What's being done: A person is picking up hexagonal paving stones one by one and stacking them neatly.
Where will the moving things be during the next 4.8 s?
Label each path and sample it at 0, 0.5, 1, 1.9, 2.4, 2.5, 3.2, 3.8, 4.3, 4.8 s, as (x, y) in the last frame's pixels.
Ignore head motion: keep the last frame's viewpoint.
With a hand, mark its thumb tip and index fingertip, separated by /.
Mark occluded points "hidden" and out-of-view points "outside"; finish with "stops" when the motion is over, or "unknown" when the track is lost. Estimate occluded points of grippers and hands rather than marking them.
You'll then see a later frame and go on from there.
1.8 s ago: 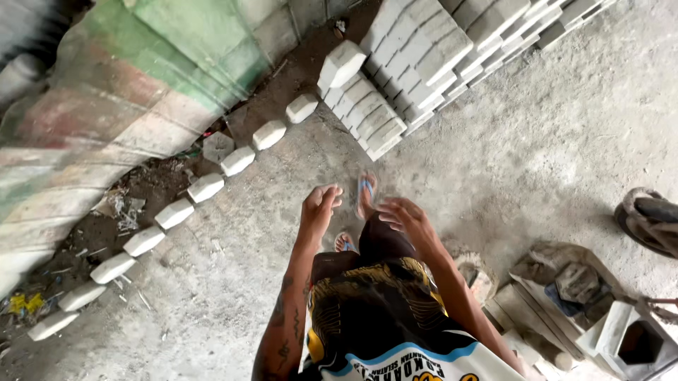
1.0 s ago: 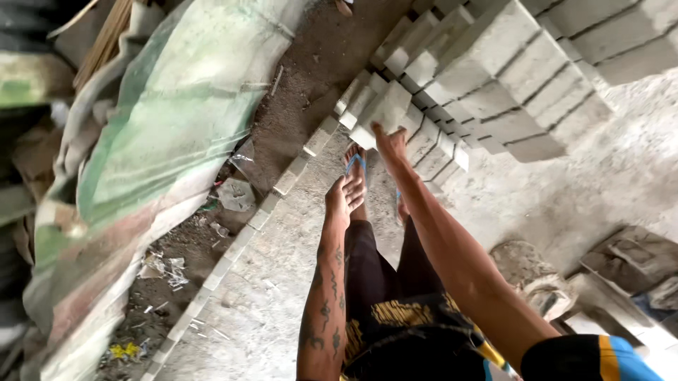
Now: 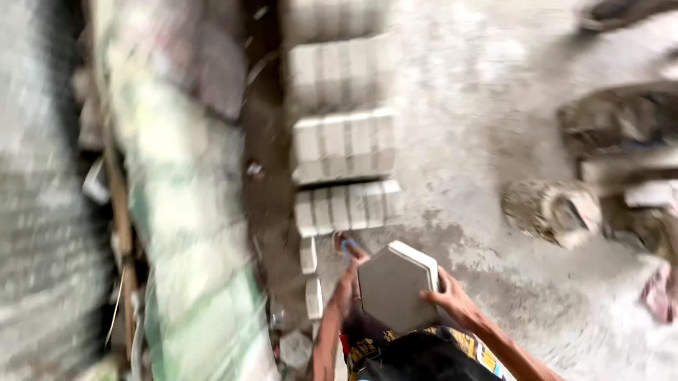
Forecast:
light grey hexagonal paving stone: (397, 286) outside outside outside outside outside outside outside outside outside
left hand: (354, 260)/(373, 259) (632, 357)/(597, 334) outside outside outside outside outside outside outside outside
right hand: (423, 293)/(420, 266) outside outside outside outside outside outside outside outside outside

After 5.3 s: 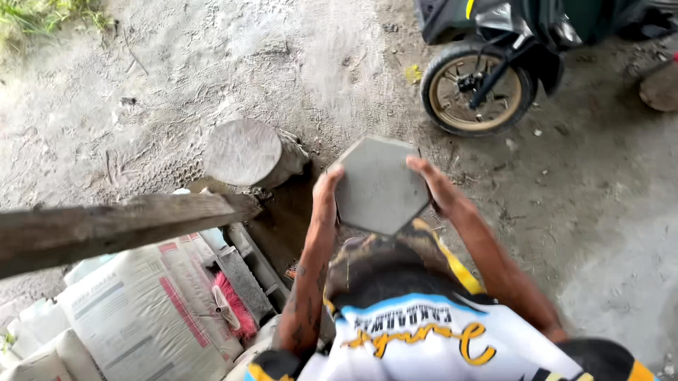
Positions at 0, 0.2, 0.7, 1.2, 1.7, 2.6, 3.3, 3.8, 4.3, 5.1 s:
light grey hexagonal paving stone: (379, 185) (359, 44) outside outside outside outside outside outside outside outside
left hand: (345, 166)/(344, 167) (321, 27)/(324, 45) outside outside outside outside outside outside outside outside
right hand: (414, 154)/(395, 158) (399, 33)/(387, 50) outside outside outside outside outside outside outside outside

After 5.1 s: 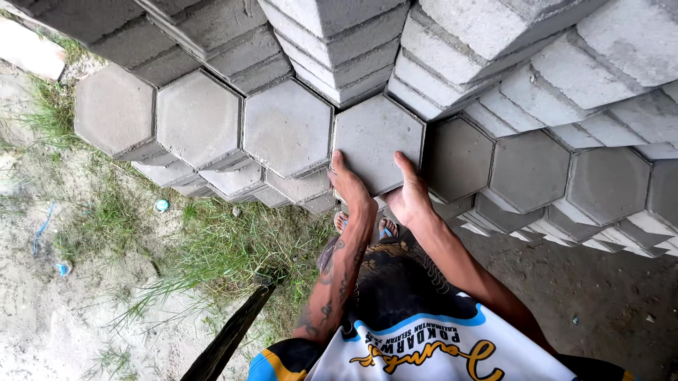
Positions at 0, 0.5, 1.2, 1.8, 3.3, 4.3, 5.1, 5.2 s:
light grey hexagonal paving stone: (378, 144) (379, 137) (383, 139) (353, 142) stops
left hand: (339, 149)/(335, 158) (340, 149)/(342, 162) (348, 179)/(351, 179) (398, 313)/(365, 279) (189, 255)/(187, 253) (180, 244)/(192, 240) (143, 279)/(132, 254) (160, 273)/(145, 252)
right hand: (392, 147)/(392, 151) (394, 173)/(395, 176) (401, 161)/(424, 143) (360, 275)/(340, 283) (207, 245)/(210, 243) (193, 224)/(208, 219) (118, 245)/(127, 262) (123, 250)/(145, 255)

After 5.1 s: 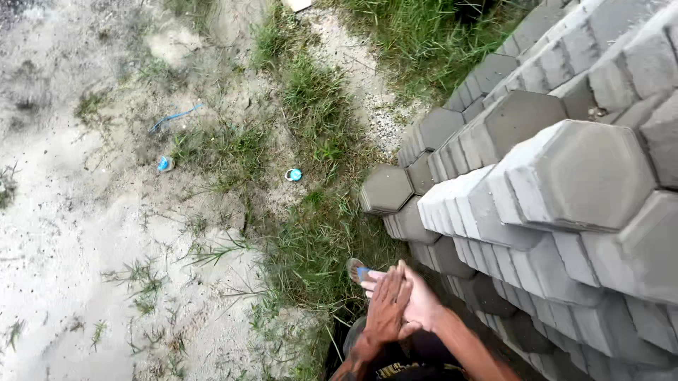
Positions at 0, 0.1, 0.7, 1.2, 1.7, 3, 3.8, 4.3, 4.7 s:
left hand: (420, 325)/(413, 281) (436, 329)/(432, 292) outside outside outside outside outside outside outside
right hand: (401, 259)/(371, 270) (446, 290)/(412, 286) outside outside outside outside outside outside outside

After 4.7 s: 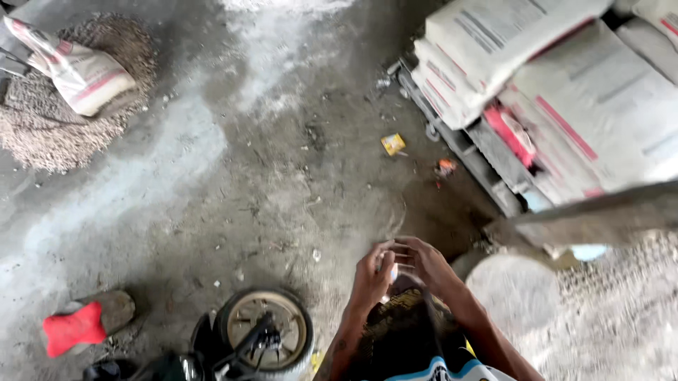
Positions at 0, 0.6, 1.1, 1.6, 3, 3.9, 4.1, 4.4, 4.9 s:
left hand: (389, 254)/(391, 243) (309, 53)/(317, 61) outside outside outside outside outside outside outside
right hand: (403, 242)/(389, 243) (322, 30)/(315, 43) outside outside outside outside outside outside outside

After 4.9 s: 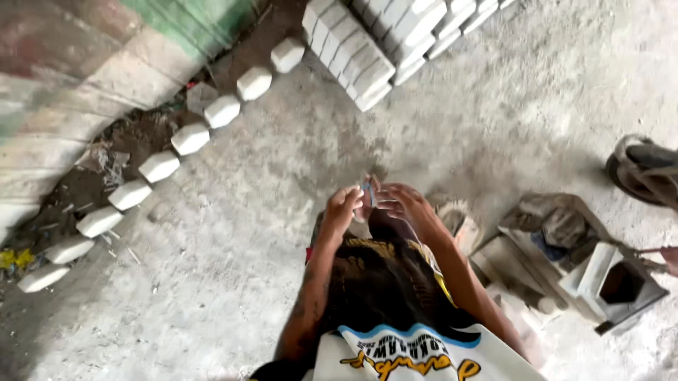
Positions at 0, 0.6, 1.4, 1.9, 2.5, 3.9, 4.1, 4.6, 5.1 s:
grey hexagonal paving stone: (374, 96) (374, 96) (384, 106) (369, 66) (328, 243) outside outside outside outside
left hand: (357, 188)/(357, 189) (361, 77)/(362, 91) (364, 101)/(362, 112) (331, 59)/(319, 74) (339, 296)/(338, 285) outside outside outside outside
right hand: (389, 186)/(380, 186) (392, 64)/(395, 77) (388, 66)/(395, 83) (384, 15)/(380, 42) (306, 230)/(312, 230) outside outside outside outside

